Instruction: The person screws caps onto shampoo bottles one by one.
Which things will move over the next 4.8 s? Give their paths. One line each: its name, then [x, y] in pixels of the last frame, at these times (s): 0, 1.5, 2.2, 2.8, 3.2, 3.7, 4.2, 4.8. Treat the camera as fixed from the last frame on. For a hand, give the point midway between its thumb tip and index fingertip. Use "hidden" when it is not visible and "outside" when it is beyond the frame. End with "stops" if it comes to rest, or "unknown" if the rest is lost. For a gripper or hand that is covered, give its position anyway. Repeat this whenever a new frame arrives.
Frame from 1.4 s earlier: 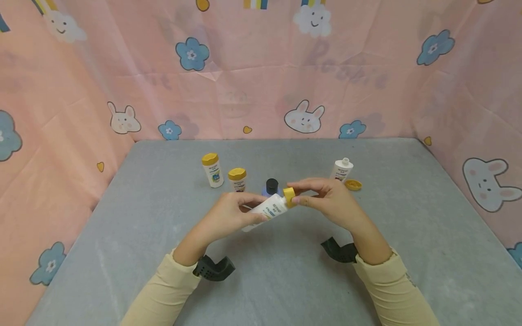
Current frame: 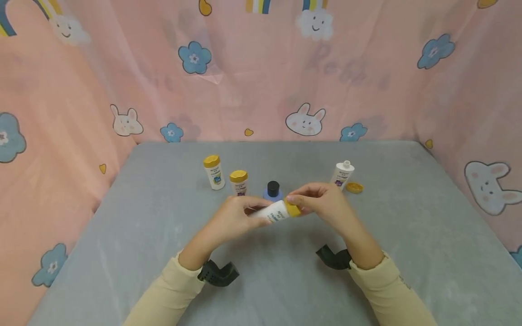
right hand: [295, 198] [305, 195] [300, 198] [301, 201] [302, 203] [308, 185] [308, 200] [305, 201]

